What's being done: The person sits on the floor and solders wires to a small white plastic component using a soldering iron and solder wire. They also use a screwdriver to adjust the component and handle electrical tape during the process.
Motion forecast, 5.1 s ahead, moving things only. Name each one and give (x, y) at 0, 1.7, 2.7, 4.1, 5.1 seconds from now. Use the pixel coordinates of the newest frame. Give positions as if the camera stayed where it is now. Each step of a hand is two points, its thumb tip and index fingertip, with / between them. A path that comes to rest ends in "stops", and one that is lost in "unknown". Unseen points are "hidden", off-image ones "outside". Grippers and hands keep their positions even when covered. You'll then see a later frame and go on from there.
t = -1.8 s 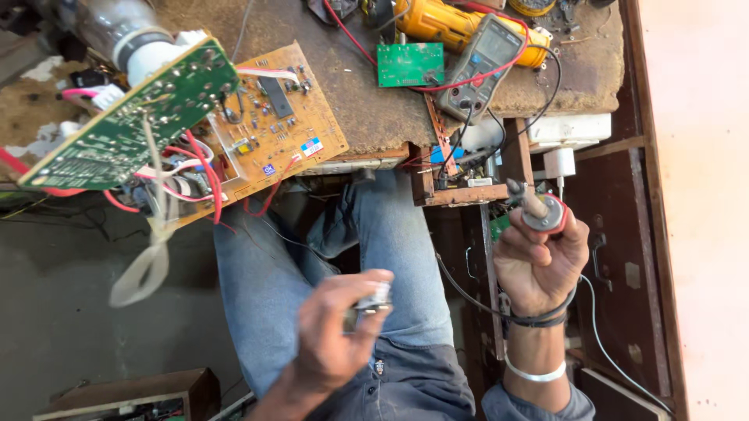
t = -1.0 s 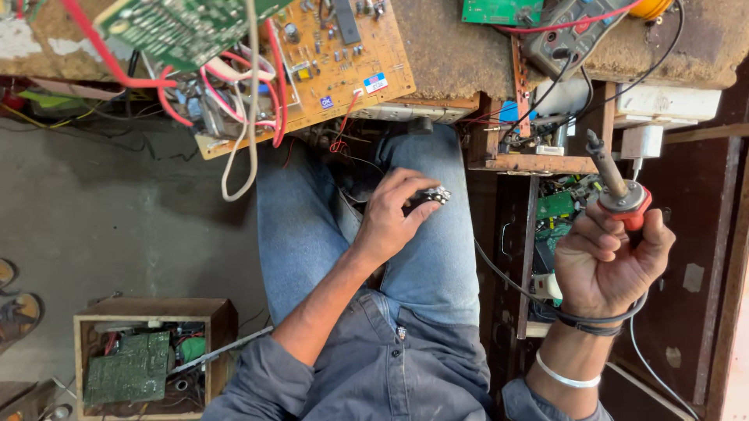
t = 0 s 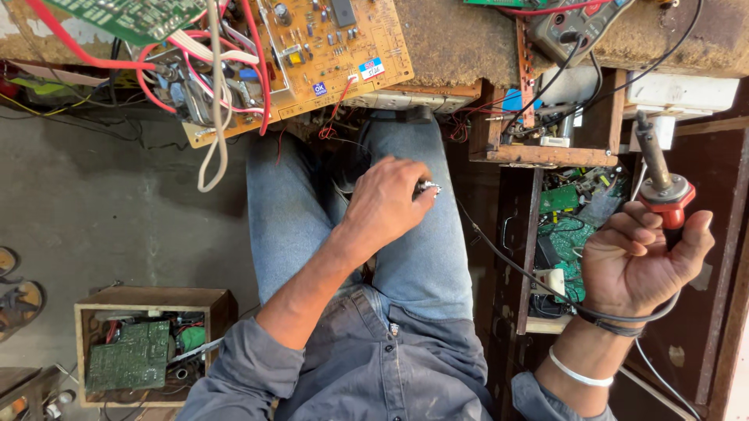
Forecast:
red-handled soldering iron: (667, 195) (568, 231) (647, 195) (497, 238) (493, 234)
left hand: (436, 194)/(425, 183) (23, 207)/(3, 207) (450, 298)/(433, 283) (408, 192)/(403, 196) (410, 188)/(404, 193)
right hand: (711, 223)/(660, 219) (606, 246)/(582, 236) (686, 221)/(655, 211) (502, 258)/(514, 245) (497, 253)/(511, 242)

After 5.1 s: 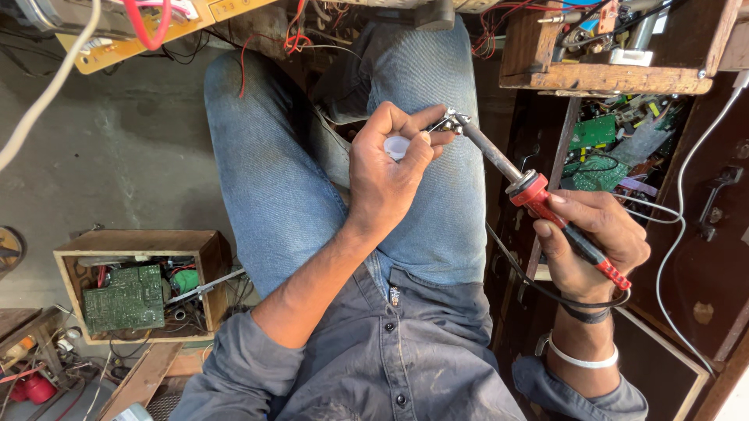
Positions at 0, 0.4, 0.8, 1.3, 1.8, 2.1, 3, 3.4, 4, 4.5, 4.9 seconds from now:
left hand: (427, 133)/(419, 140) (430, 135)/(421, 141) (433, 136)/(423, 142) (432, 136)/(423, 143) (438, 135)/(427, 143) stops

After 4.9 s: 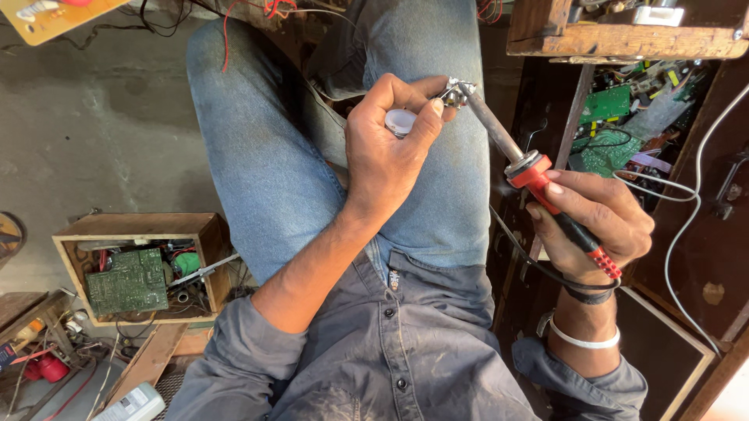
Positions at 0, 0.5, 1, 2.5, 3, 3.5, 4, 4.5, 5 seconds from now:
red-handled soldering iron: (531, 173) (569, 177) (599, 182) hidden hidden hidden hidden hidden hidden
small white RCA socket block: (458, 92) (458, 92) (458, 94) (462, 78) (465, 91) (497, 195) (494, 233) (488, 238) (494, 247)
small white spool of solder wire: (400, 122) (400, 120) (399, 122) (398, 126) (389, 131) (352, 219) (352, 222) (395, 220) (399, 229)
left hand: (441, 105)/(430, 115) (438, 102)/(428, 110) (437, 104)/(429, 113) (441, 112)/(430, 117) (434, 112)/(428, 116) (411, 213)/(404, 213) (413, 215)/(405, 203) (456, 223)/(462, 216) (459, 243)/(466, 222)
right hand: (529, 201)/(552, 187) (563, 200)/(592, 185) (602, 217)/(626, 188) outside (458, 112)/(509, 37) (495, 214)/(570, 113) (501, 259)/(584, 133) (490, 264)/(589, 134) (492, 273)/(591, 133)

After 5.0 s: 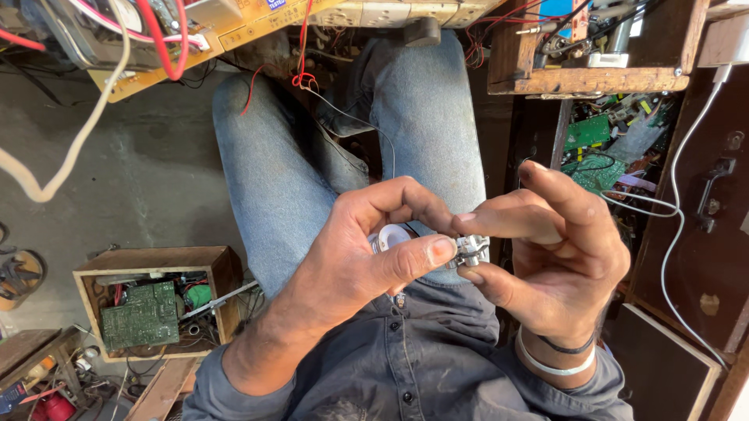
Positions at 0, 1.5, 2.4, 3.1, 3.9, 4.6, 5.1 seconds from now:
small white RCA socket block: (470, 250) (435, 217) (390, 180) (393, 180) (395, 191) (423, 233) (419, 266)
small white spool of solder wire: (393, 239) (375, 236) (346, 210) (346, 209) (345, 224) (357, 264) (357, 305)
yellow screwdriver: hidden hidden hidden hidden outside (606, 242) (687, 365)
left hand: (440, 246)/(449, 233) (442, 249)/(432, 196) (404, 199)/(391, 149) (398, 202)/(392, 155) (400, 211)/(395, 158) (428, 267)/(430, 197) (447, 312)/(421, 220)
right hand: (471, 272)/(537, 158) (450, 230)/(498, 210) (691, 52)/(727, 14) outside outside (687, 209)/(583, 226) (604, 359)/(614, 293)

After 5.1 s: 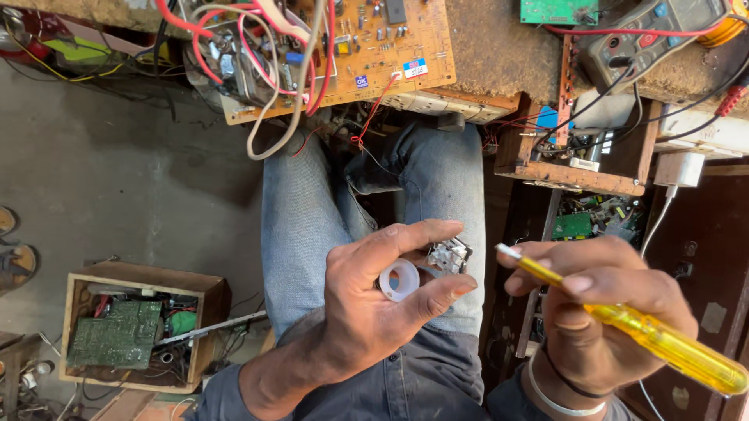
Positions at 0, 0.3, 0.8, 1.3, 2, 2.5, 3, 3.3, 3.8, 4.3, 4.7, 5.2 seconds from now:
small white RCA socket block: (448, 256) (443, 261) (438, 264) (437, 265) (447, 263) (446, 261) (450, 262) (452, 264) (449, 275) (452, 280) (439, 272) (450, 203)
small white spool of solder wire: (399, 280) (394, 285) (391, 287) (392, 289) (398, 288) (394, 284) (392, 283) (393, 286) (393, 291) (393, 293) (381, 289) (404, 222)
yellow screwdriver: (620, 318) (598, 321) (593, 308) (590, 308) (596, 313) (605, 315) (573, 344) (567, 347) (567, 352) (545, 372) (639, 210) (638, 139)
left hand: (466, 288)/(452, 226) (462, 302)/(447, 231) (464, 304)/(446, 230) (460, 304)/(447, 232) (468, 304)/(452, 233) (464, 303)/(449, 235) (446, 299)/(454, 242) (453, 307)/(453, 250) (453, 312)/(435, 258) (456, 309)/(426, 270) (445, 293)/(413, 259) (455, 228)/(435, 184)
right hand: (570, 312)/(579, 279) (539, 305)/(543, 280) (536, 300)/(533, 274) (518, 297)/(520, 266) (523, 291)/(531, 265) (547, 294)/(555, 274) (514, 316)/(526, 297) (504, 315)/(524, 298) (506, 323)/(519, 305) (488, 336)/(509, 329) (647, 167)/(636, 188) (683, 82)/(684, 106)

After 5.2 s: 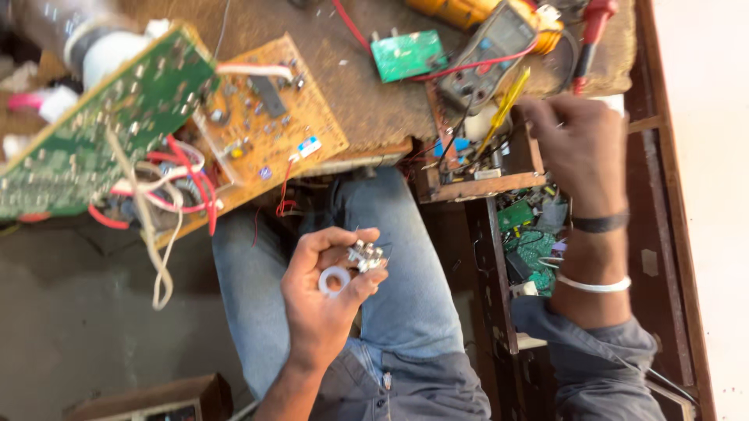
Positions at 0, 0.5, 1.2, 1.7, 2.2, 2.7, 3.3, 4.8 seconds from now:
red-handled soldering iron: (599, 9) (619, 14) (619, 233) (601, 247) (661, 120) (663, 108) (556, 200) (525, 218)
small white RCA socket block: (365, 256) (359, 253) (384, 258) (377, 259) (415, 119) (406, 106) stops
small white spool of solder wire: (335, 282) (322, 281) (336, 287) (331, 289) (387, 146) (371, 177) (349, 218) (400, 247)
left hand: (381, 274)/(354, 241) (368, 274)/(344, 238) (391, 288)/(365, 244) (389, 288)/(363, 243) (425, 132)/(407, 94) (417, 118)/(395, 72) (377, 194)/(370, 188) (436, 224)/(404, 197)
right hand: (526, 102)/(538, 117) (611, 51)/(612, 32) (659, 233)/(617, 230) (646, 258)/(614, 245) (651, 139)/(668, 121) (640, 113)/(655, 97) (597, 208)/(567, 208) (567, 216)/(531, 221)

